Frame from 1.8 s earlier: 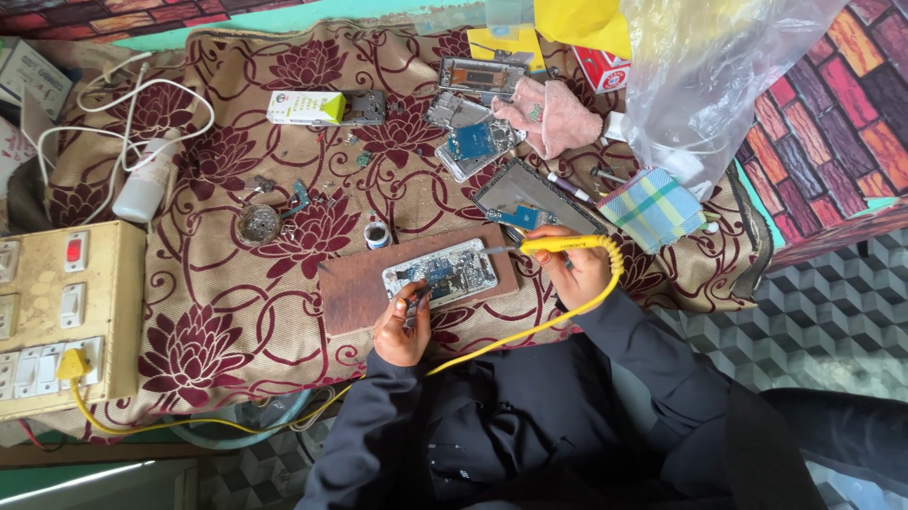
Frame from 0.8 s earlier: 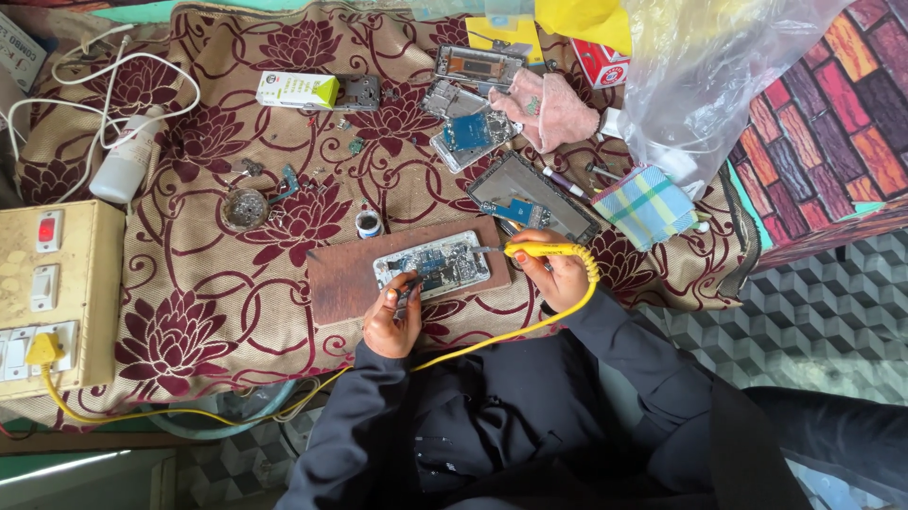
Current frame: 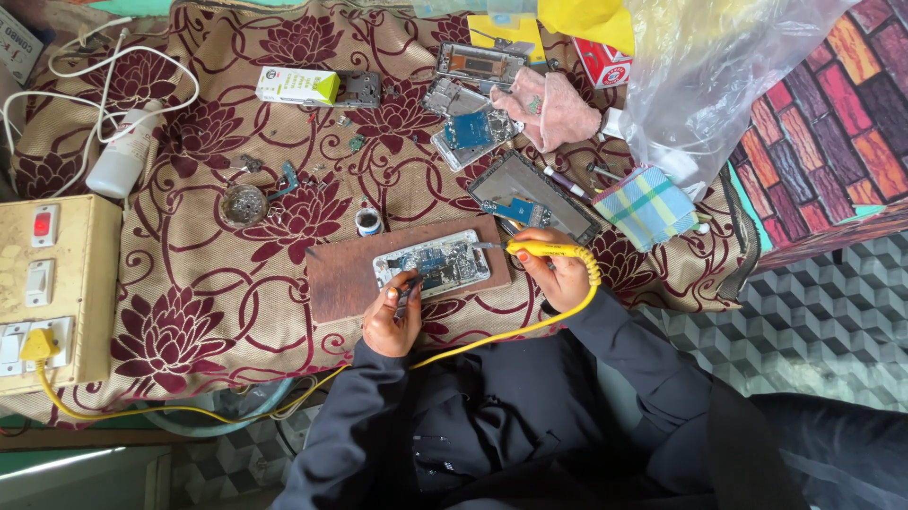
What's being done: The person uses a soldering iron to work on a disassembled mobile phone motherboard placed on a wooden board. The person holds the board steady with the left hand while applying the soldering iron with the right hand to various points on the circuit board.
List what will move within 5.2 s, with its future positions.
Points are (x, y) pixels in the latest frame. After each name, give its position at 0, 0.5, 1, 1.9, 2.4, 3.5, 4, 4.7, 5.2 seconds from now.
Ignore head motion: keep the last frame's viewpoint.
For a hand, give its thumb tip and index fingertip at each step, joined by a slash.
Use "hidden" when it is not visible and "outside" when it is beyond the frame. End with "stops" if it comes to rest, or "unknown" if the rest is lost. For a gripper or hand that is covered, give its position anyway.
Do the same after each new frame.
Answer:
left hand: (416, 288)/(388, 287) (417, 288)/(387, 286) (417, 288)/(387, 286) (416, 288)/(388, 285) (417, 287)/(387, 279) (417, 284)/(401, 274) stops

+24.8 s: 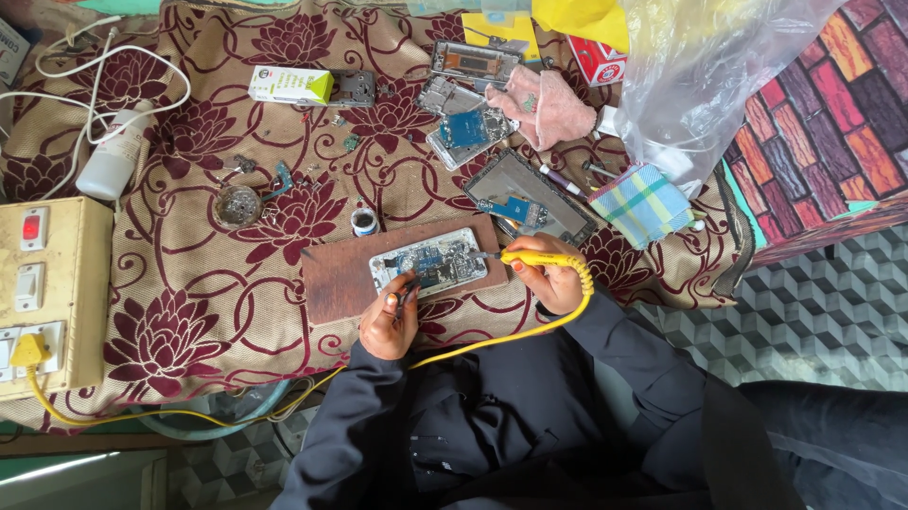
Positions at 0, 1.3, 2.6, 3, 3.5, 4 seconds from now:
yellow soldering iron: (529, 258) (535, 267) (547, 298) stops
left hand: (412, 287)/(398, 285) (400, 286)/(398, 284) (404, 286)/(380, 285) stops
right hand: (512, 260)/(511, 244) (521, 269)/(521, 256) (537, 306)/(543, 282) stops

